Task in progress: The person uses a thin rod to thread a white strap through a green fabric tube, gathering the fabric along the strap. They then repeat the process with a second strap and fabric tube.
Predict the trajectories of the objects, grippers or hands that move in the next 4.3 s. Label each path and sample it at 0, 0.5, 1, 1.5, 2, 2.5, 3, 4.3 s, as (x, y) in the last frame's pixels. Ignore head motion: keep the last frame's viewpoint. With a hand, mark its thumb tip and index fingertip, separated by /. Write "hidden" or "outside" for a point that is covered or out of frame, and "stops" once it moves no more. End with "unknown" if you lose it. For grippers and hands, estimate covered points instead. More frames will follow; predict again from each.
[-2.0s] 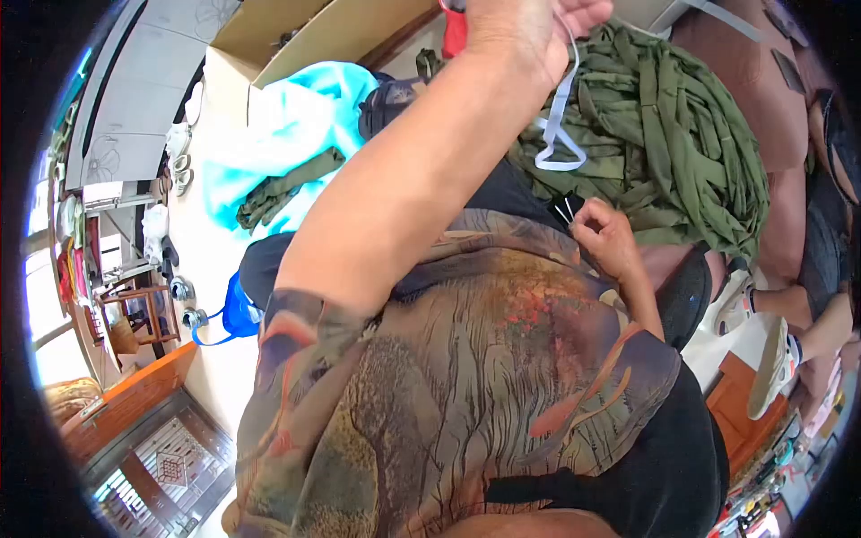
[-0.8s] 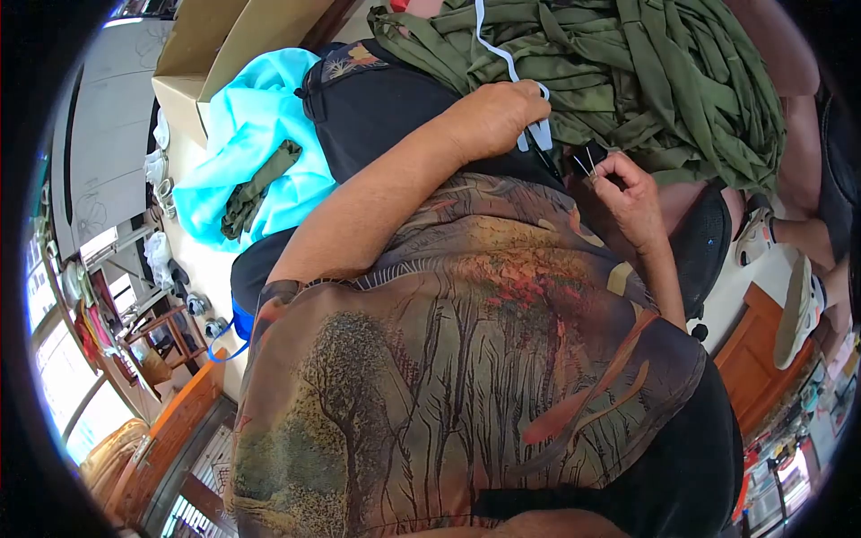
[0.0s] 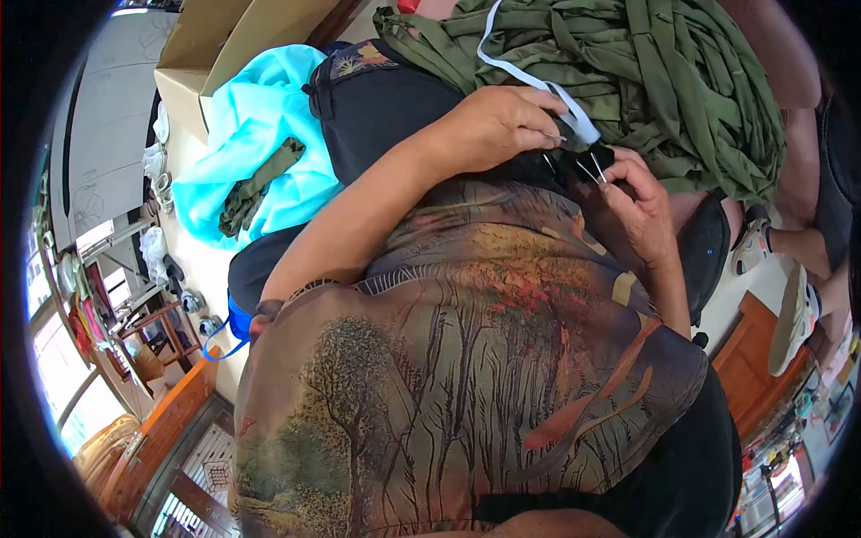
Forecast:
white elastic strap: (525, 78) (493, 60) (490, 61) (491, 63) (522, 82) (520, 82) hidden (383, 152)
black binder clip: (592, 163) (571, 169) (557, 168) (551, 169) (616, 229) hidden hidden hidden
thin metal rod: hidden outside outside outside outside outside hidden (154, 123)
left hand: (546, 139)/(553, 138) (522, 155)/(521, 162) (524, 162)/(518, 169) (530, 167)/(521, 166) (473, 32)/(466, 20) outside unknown
right hand: (606, 188)/(608, 183) (594, 193)/(600, 156) (583, 184)/(594, 144) (574, 189)/(581, 139) (617, 209)/(623, 187) (554, 172)/(560, 148) unknown

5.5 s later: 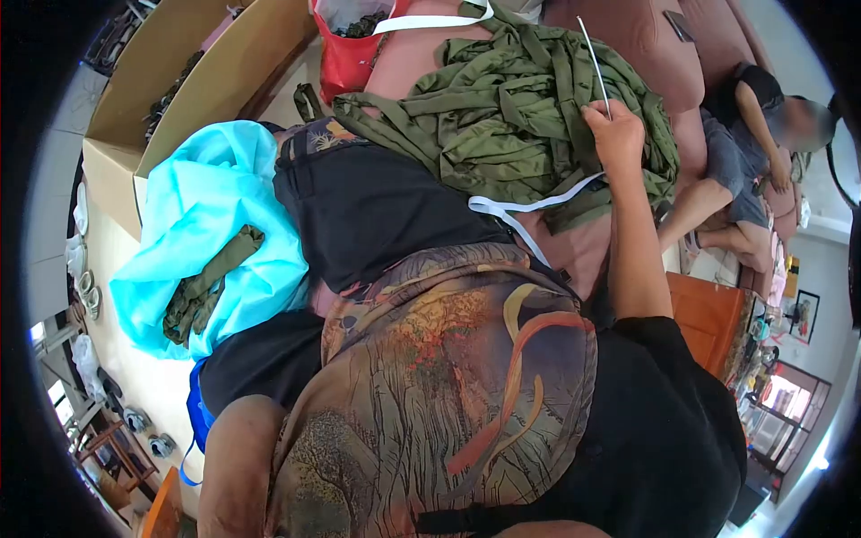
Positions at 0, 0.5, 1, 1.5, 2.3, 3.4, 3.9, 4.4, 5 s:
white elastic strap: hidden hidden hidden (513, 217) (475, 220) (425, 232) (437, 216) (467, 205) (488, 218)
thin metal rod: hidden hidden (355, 165) (491, 83) (415, 68) (385, 60) (393, 56) (413, 21) (442, 84)
green fabric tube: (383, 132) (376, 153) (359, 204) (359, 212) (324, 212) (347, 188) (358, 172) (283, 158) (273, 92)

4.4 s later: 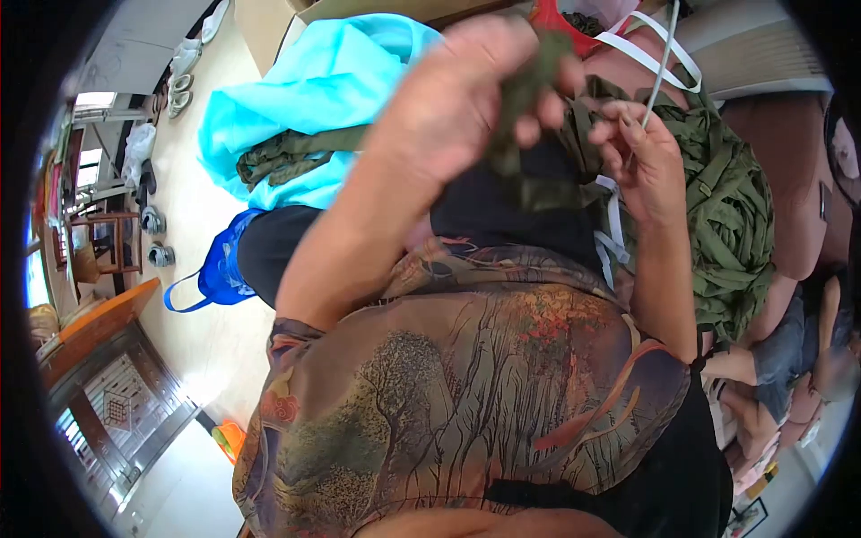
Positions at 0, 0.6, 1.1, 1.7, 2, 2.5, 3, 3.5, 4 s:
white elastic strap: (612, 242) (611, 263) (595, 259) (591, 262) (588, 270) (575, 264) (595, 255) (589, 260) (584, 245)
thin metal rod: (663, 65) (646, 128) (555, 172) (547, 172) (552, 174) (552, 172) (553, 170) hidden hidden
green fabric tube: (527, 94) (542, 31) (466, 95) (458, 93) (472, 102) (488, 112) (500, 130) (509, 128) (487, 107)
left hand: (516, 18)/(566, 54) (509, 15)/(527, 11) (466, 104)/(488, 104) (473, 113)/(494, 113) (516, 151)/(528, 155) (520, 135)/(526, 147) (484, 111)/(497, 122) (539, 161)/(545, 160) (531, 149)/(530, 152)
right hand: (627, 118)/(609, 111) (630, 193)/(616, 174) (597, 236)/(588, 220) (589, 231)/(583, 216) (578, 214)/(574, 183) (556, 196)/(553, 159) (583, 202)/(583, 191) (551, 193)/(562, 191) (558, 196)/(562, 189)

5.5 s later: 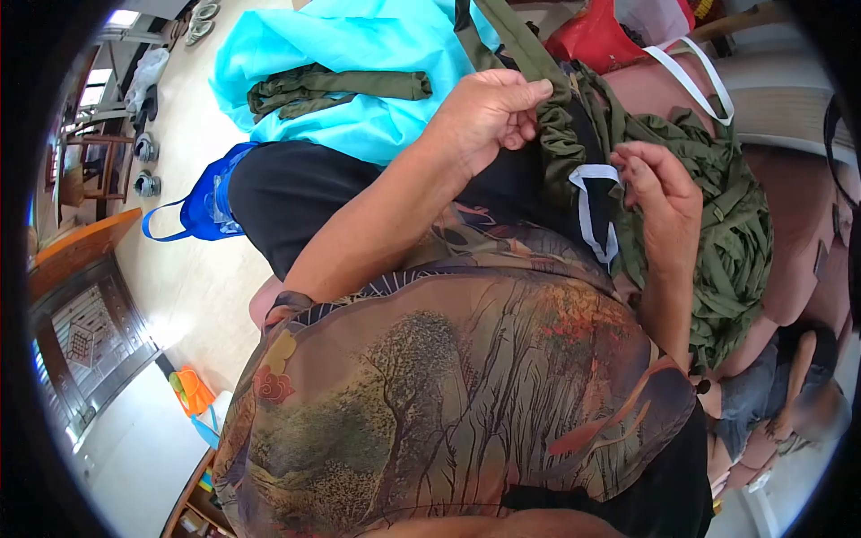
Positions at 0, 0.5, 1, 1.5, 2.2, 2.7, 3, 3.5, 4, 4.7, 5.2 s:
white elastic strap: (588, 222) (600, 235) (602, 260) (599, 257) (605, 171) (601, 152) (605, 164) (612, 169) (613, 204) (612, 257) (613, 256)
green fabric tube: (554, 108) (546, 113) (613, 79) (705, 124) (545, 123) (546, 125) (533, 129) (537, 129) (581, 132) (576, 114) (574, 90)
left hand: (549, 84)/(526, 105) (517, 54)/(502, 74) (611, 84)/(593, 106) (621, 175)/(576, 158) outside (543, 104)/(527, 132) (554, 158)/(532, 184) (560, 158)/(543, 175) (581, 113)/(563, 129) (559, 55)/(537, 75) (532, 16)/(528, 32)
right hand: (627, 162)/(616, 150) (601, 195)/(607, 185) (616, 139)/(613, 108) (693, 135)/(685, 103) (588, 237)/(590, 222) (568, 217)/(577, 173) (570, 217)/(568, 180) (567, 209)/(565, 171) (589, 182)/(596, 169) (633, 202)/(641, 186) (611, 199)/(617, 187)

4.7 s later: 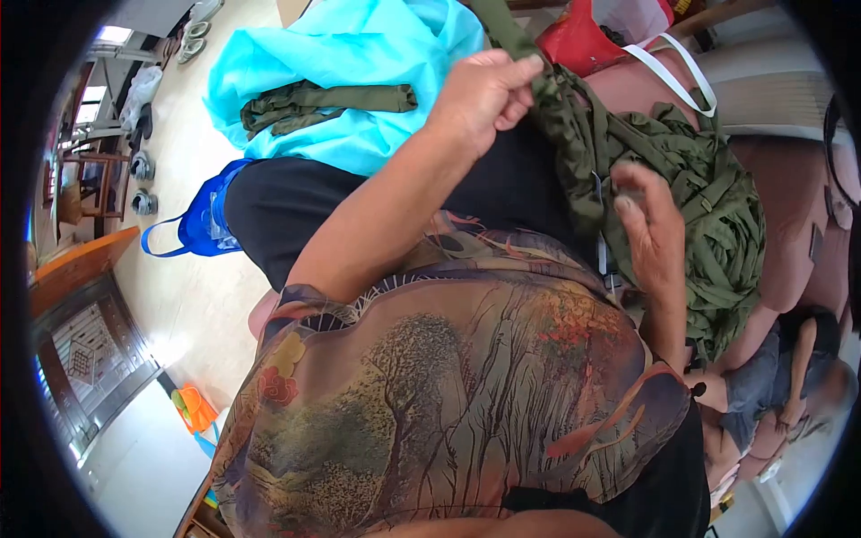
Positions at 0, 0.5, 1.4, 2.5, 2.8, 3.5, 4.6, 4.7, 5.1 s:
white elastic strap: (601, 253) (602, 252) (613, 183) (599, 128) (595, 125) (586, 119) (590, 122) (590, 121) (582, 127)
green fabric tube: (558, 114) (554, 91) (525, 203) (534, 153) (530, 154) (524, 139) (545, 147) (544, 147) (554, 150)
left hand: (538, 58)/(518, 79) (510, 22)/(506, 37) (577, 128)/(567, 102) (516, 133)/(494, 160) (526, 154)/(514, 181) (533, 138)/(516, 160) (524, 113)/(505, 143) (529, 119)/(512, 147) (529, 130)/(518, 149)
right hand: (620, 197)/(627, 181) (598, 196)/(603, 183) (601, 252)/(597, 229) (564, 223)/(569, 184) (550, 222)/(559, 164) (544, 198)/(550, 148) (572, 215)/(569, 174) (571, 216)/(568, 175) (582, 217)/(580, 176)

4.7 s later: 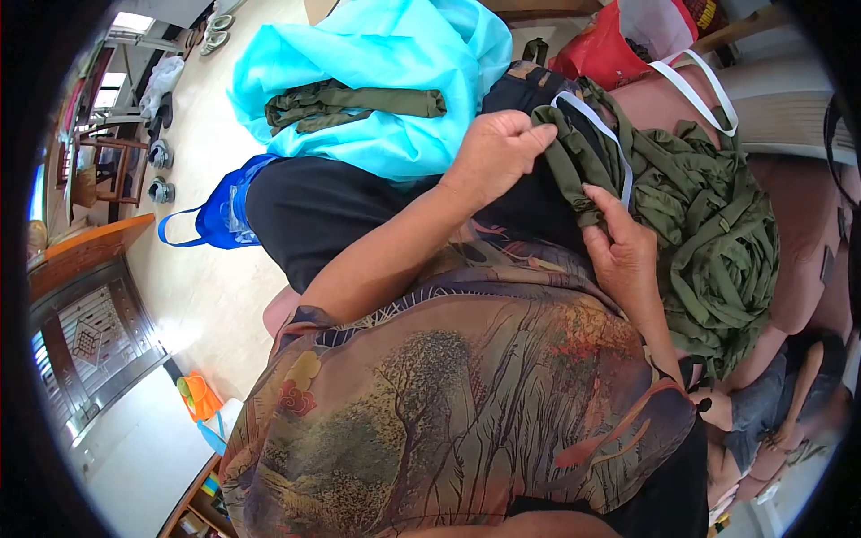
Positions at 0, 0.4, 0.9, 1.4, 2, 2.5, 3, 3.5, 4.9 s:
white elastic strap: (613, 137) (606, 142) (603, 139) (589, 147) (584, 146) (584, 141) (580, 142) (567, 131) (560, 130)
green fabric tube: (568, 161) (577, 164) (576, 169) (579, 189) (571, 188) (572, 176) (573, 182) (576, 170) (570, 165)
left hand: (554, 133)/(536, 160) (554, 144)/(542, 162) (557, 145)/(556, 164) (566, 196)/(548, 189) (543, 164)/(546, 154) (538, 133)/(532, 143) (547, 151)/(534, 160) (554, 156)/(539, 155) (549, 150)/(545, 146)
right hand: (591, 231)/(591, 189) (602, 232)/(602, 192) (597, 224)/(587, 192) (594, 235)/(590, 196) (591, 236)/(584, 199) (596, 236)/(591, 200) (595, 238)/(588, 201) (585, 206)/(585, 181) (568, 185)/(568, 199)

